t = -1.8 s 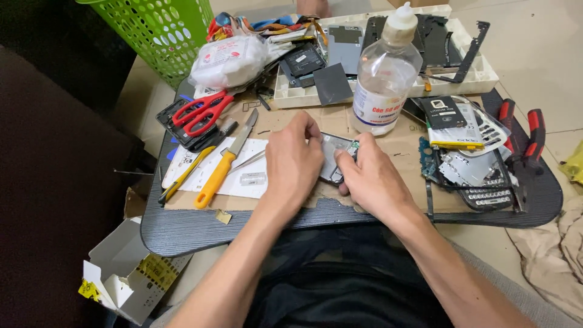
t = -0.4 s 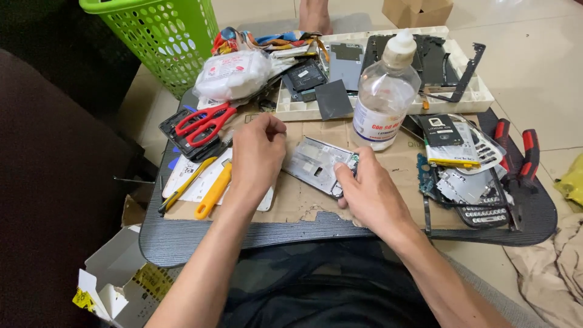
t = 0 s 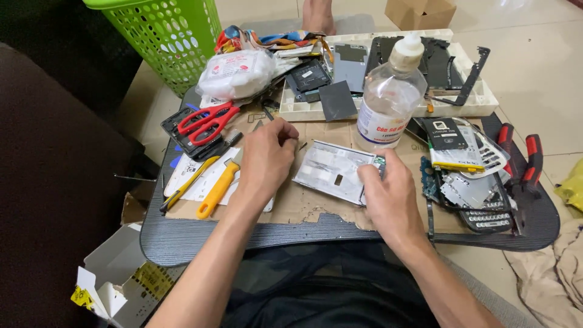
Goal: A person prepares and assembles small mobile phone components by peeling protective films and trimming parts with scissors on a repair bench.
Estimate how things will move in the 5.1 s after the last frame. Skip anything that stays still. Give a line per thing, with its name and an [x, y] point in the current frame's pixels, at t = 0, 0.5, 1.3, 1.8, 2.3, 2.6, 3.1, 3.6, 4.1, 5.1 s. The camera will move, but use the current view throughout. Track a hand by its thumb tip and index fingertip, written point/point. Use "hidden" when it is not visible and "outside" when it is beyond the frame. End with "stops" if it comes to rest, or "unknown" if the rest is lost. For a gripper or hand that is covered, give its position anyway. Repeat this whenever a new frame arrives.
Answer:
left hand: [291, 143]/[297, 136] [299, 151]/[296, 136] [298, 142]/[298, 142] [303, 146]/[307, 140] [299, 143]/[301, 134] [306, 152]/[311, 141] [320, 151]/[329, 146] [305, 152]/[313, 151] [311, 156]/[321, 155] [311, 152]/[315, 154]

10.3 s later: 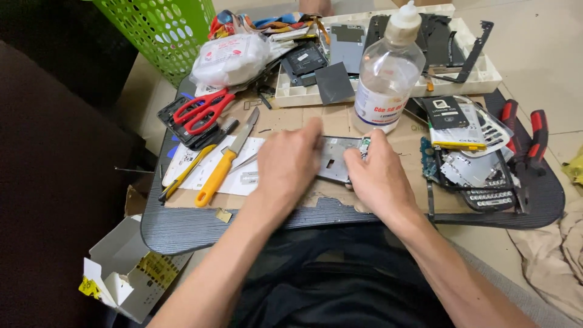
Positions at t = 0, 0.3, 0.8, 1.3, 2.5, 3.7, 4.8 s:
left hand: [314, 142]/[310, 142] [307, 141]/[306, 141] [317, 141]/[315, 146] [323, 145]/[323, 147] [312, 144]/[312, 144] [319, 148]/[321, 148] [327, 146]/[325, 148]

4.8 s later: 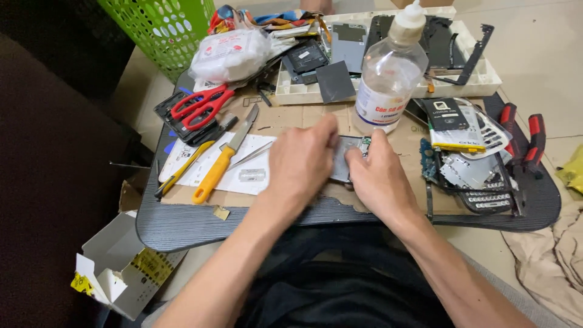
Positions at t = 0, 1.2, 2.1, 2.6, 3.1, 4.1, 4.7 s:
left hand: [328, 142]/[326, 144] [337, 148]/[342, 150] [308, 138]/[307, 138] [312, 136]/[313, 139] [320, 141]/[316, 139] [297, 133]/[300, 126] [303, 133]/[303, 132]

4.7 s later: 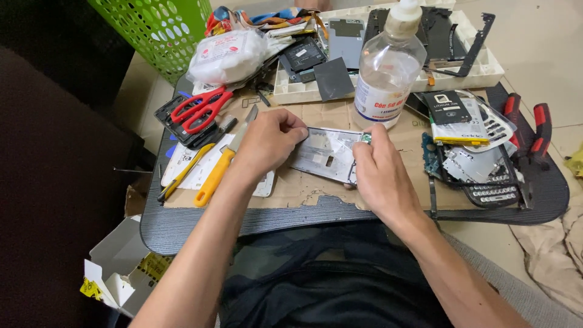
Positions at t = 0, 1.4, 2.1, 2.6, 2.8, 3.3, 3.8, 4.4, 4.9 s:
left hand: [301, 134]/[301, 132] [302, 146]/[299, 154] [299, 150]/[300, 157] [299, 150]/[303, 155] [284, 149]/[295, 137] [305, 145]/[310, 137] [292, 142]/[300, 130] [297, 136]/[306, 133] [306, 134]/[320, 134]
right hand: [362, 147]/[356, 145] [345, 144]/[341, 144] [344, 146]/[339, 146] [344, 145]/[339, 145] [350, 139]/[344, 141] [349, 144]/[346, 144] [348, 144]/[345, 145] [346, 144]/[346, 142] [352, 142]/[351, 139]

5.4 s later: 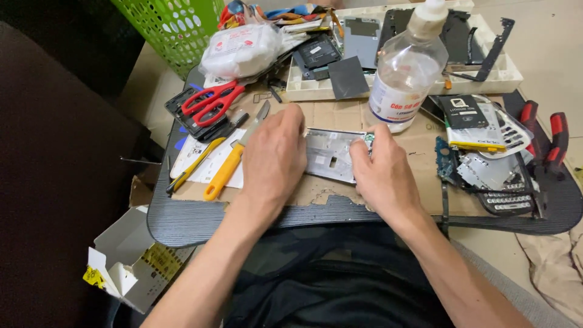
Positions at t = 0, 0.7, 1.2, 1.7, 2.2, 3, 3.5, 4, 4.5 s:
silver phone frame: [332, 156] [328, 160] [327, 158] [328, 158] [337, 139] [334, 142] [326, 151] [323, 149] [318, 150]
left hand: [293, 130]/[299, 131] [297, 139]/[305, 139] [297, 134]/[306, 135] [317, 132]/[325, 138] [282, 144]/[291, 136] [283, 140]/[289, 138] [124, 124]/[122, 113] [221, 137]/[222, 134] [209, 114]/[207, 99]
right hand: [360, 143]/[361, 143] [357, 146]/[359, 147] [356, 144]/[358, 147] [358, 142]/[359, 139] [362, 130]/[359, 134] [358, 132]/[356, 133] [348, 140]/[354, 131] [324, 147]/[336, 128] [321, 100]/[325, 91]

